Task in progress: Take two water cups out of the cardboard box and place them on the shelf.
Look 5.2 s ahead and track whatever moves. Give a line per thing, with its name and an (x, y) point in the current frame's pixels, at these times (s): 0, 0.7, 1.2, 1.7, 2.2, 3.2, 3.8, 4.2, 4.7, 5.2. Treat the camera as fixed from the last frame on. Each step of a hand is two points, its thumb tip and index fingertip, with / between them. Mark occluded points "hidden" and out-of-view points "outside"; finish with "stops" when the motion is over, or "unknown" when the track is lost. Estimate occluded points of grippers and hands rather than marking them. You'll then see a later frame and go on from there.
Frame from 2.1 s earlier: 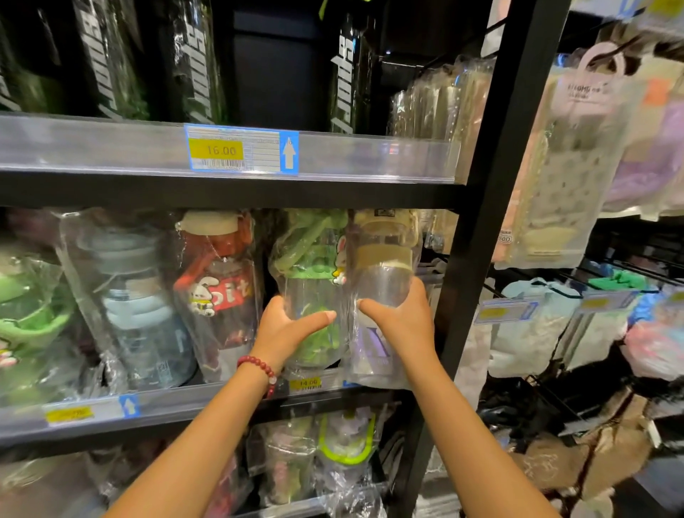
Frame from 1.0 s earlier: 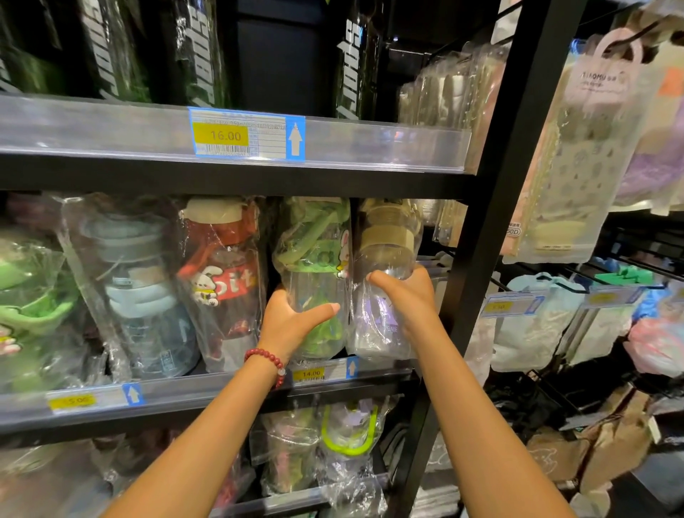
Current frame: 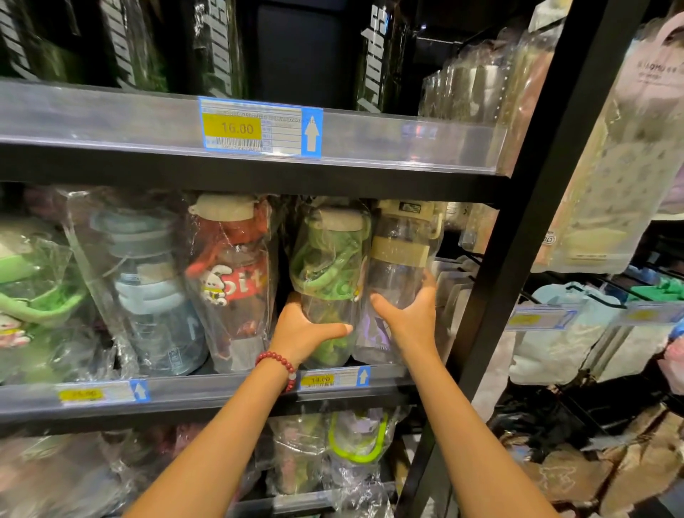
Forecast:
clear water bottle with beige lid: (398, 278) (402, 281) (397, 283) (391, 283) (393, 281) (390, 283) (396, 282) (392, 296) stops
light blue water bottle: (147, 293) (147, 293) (147, 293) (147, 293) (147, 293) (147, 293) (147, 293) (147, 293) (147, 293) (157, 282)
left hand: (354, 327)/(327, 303) (359, 326)/(320, 298) (355, 327)/(311, 292) (342, 328)/(306, 296) (343, 336)/(307, 294) (339, 337)/(308, 299) (343, 336)/(306, 297) (321, 349)/(284, 299) (145, 325)/(89, 299) (182, 328)/(122, 291)
right hand: (374, 294)/(416, 263) (368, 304)/(417, 274) (361, 317)/(413, 277) (364, 322)/(402, 280) (355, 330)/(414, 279) (363, 336)/(401, 288) (354, 326)/(416, 292) (363, 331)/(420, 290) (240, 331)/(284, 290) (193, 334)/(267, 285)

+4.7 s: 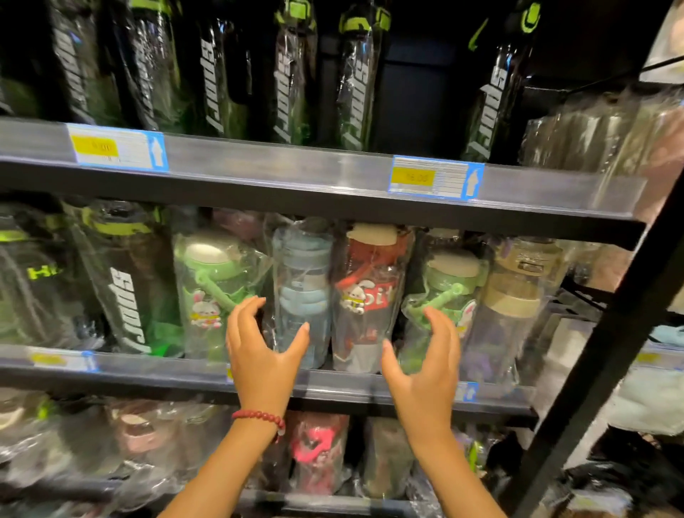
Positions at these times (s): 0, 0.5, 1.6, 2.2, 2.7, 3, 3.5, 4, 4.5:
light blue water bottle: (301, 294) (305, 290) (308, 295) (311, 295) (317, 298) stops
green rabbit bottle with domed lid: (216, 299) (216, 299) (216, 299) (216, 299) (216, 299) (216, 299) (230, 296) stops
black and green sport bottle: (130, 283) (130, 283) (130, 283) (130, 283) (130, 283) (130, 283) (149, 279) stops
left hand: (305, 323)/(268, 298) (323, 329)/(275, 294) (328, 319)/(282, 306) (324, 336)/(275, 295) (162, 316)/(138, 301) (145, 316)/(80, 282) (172, 316)/(122, 285) (167, 324)/(143, 289) (166, 324)/(144, 289)
right hand: (390, 336)/(423, 306) (332, 335)/(394, 300) (342, 333)/(395, 303) (342, 344)/(394, 303) (258, 331)/(279, 304) (184, 338)/(255, 295) (190, 329)/(246, 308) (198, 332)/(237, 300) (196, 336)/(237, 304)

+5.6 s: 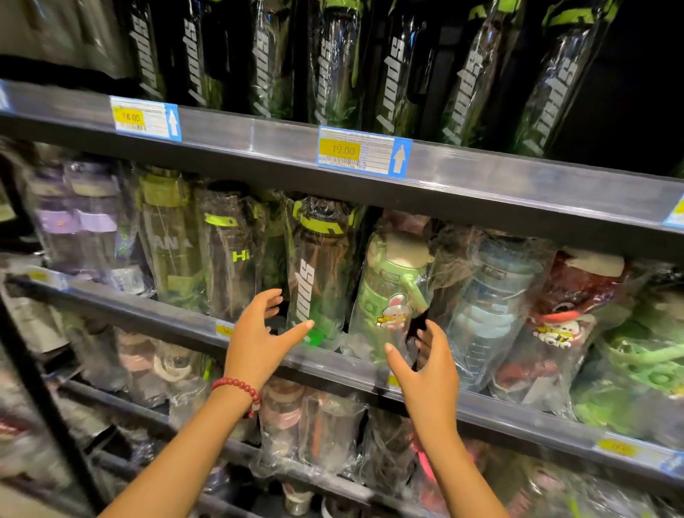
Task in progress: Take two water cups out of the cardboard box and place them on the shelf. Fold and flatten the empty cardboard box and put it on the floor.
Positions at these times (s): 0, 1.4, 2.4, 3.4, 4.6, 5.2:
left hand: (311, 320)/(282, 287) (194, 279)/(155, 243) (181, 287)/(150, 249) outside outside outside
right hand: (384, 346)/(421, 316) (209, 289)/(268, 259) (222, 296)/(272, 264) outside outside outside

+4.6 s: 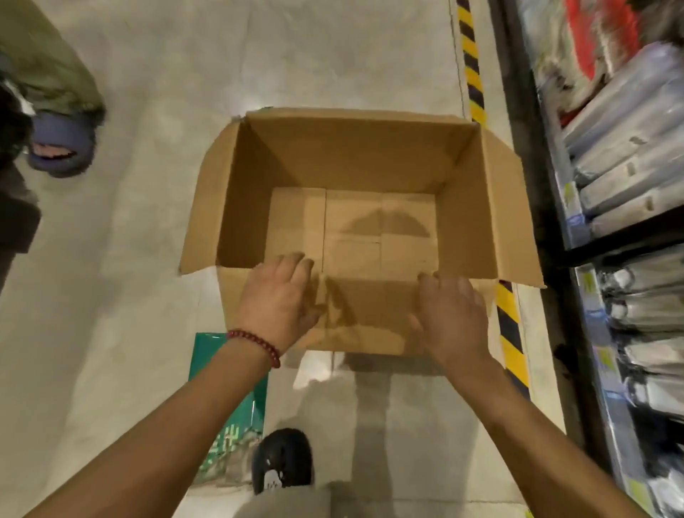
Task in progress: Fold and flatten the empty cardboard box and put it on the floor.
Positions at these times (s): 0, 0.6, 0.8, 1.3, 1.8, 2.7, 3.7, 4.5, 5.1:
brown cardboard box: (353, 230) (365, 234) (365, 239) (365, 243) (365, 270) (364, 289) (356, 320) (339, 276) (350, 291)
left hand: (328, 304)/(313, 251) (326, 289)/(328, 275) (324, 301)/(324, 288) (312, 346)/(331, 315) (331, 344)/(326, 321) (332, 422)/(380, 343) (317, 399)/(309, 406) (310, 346)/(309, 337) (325, 327)/(338, 274)
right hand: (413, 308)/(422, 285) (387, 308)/(413, 278) (391, 322)/(411, 292) (399, 366)/(406, 324) (457, 344)/(499, 325) (474, 331)/(493, 323) (456, 275)/(448, 218) (413, 288)/(393, 231) (406, 292)/(428, 239)

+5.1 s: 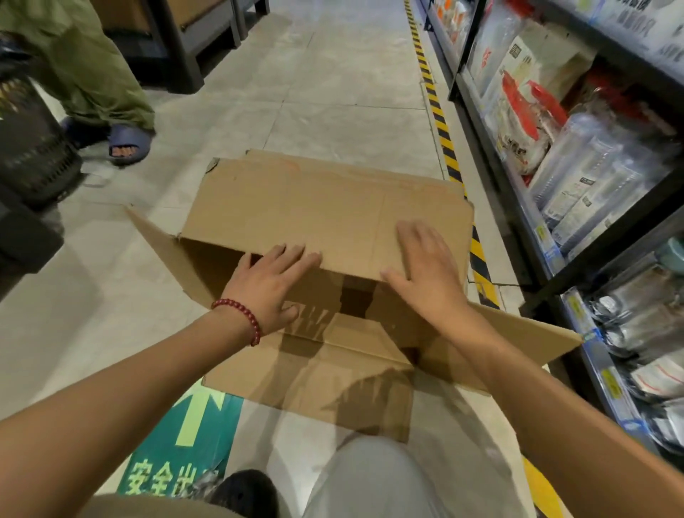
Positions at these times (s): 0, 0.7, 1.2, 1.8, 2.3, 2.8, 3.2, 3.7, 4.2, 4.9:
brown cardboard box: (331, 276) (322, 269) (314, 248) (314, 245) (295, 240) (292, 241) (289, 238) (278, 240) (284, 239) (284, 242)
left hand: (303, 305)/(319, 248) (289, 244)/(319, 184) (270, 259)/(295, 235) (365, 313)/(356, 266) (375, 305)/(351, 262) (262, 297)/(307, 260) (217, 281)/(259, 250) (288, 299)/(289, 253) (286, 295)/(288, 252) (251, 213)/(242, 187)
right hand: (382, 266)/(400, 216) (434, 274)/(433, 264) (439, 320)/(452, 328) (398, 262)/(406, 231) (365, 291)/(355, 258) (404, 242)/(407, 220) (380, 252)/(385, 234) (360, 310)/(363, 329) (367, 310)/(369, 334) (315, 281)/(350, 213)

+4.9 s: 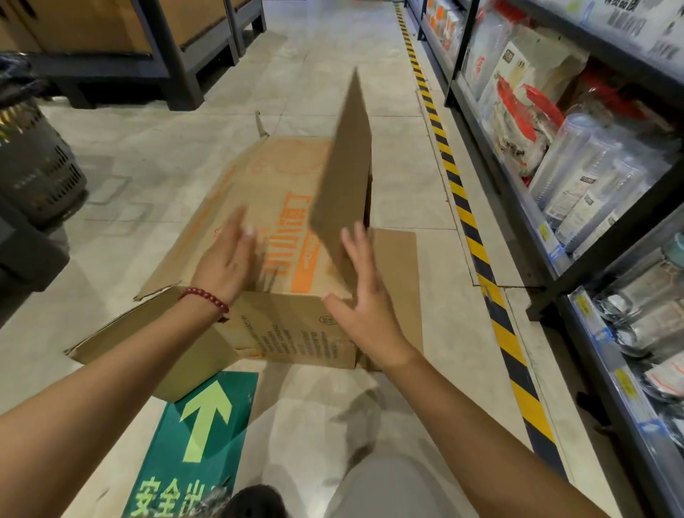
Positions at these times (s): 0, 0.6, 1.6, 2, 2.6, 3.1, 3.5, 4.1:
brown cardboard box: (286, 251) (286, 258) (283, 258) (277, 258) (296, 261) (297, 252) (302, 252) (344, 252)
left hand: (253, 223)/(244, 198) (272, 270)/(277, 250) (278, 281)/(236, 210) (276, 292)/(236, 219) (265, 240)/(254, 197) (303, 355)/(307, 276) (306, 336)/(314, 262) (361, 302)/(362, 258)
right hand: (318, 289)/(352, 219) (311, 311)/(298, 281) (366, 240)/(369, 244) (383, 212)/(404, 218) (440, 219)/(466, 213) (429, 252)/(413, 253) (398, 295)/(399, 290) (417, 301)/(434, 292)

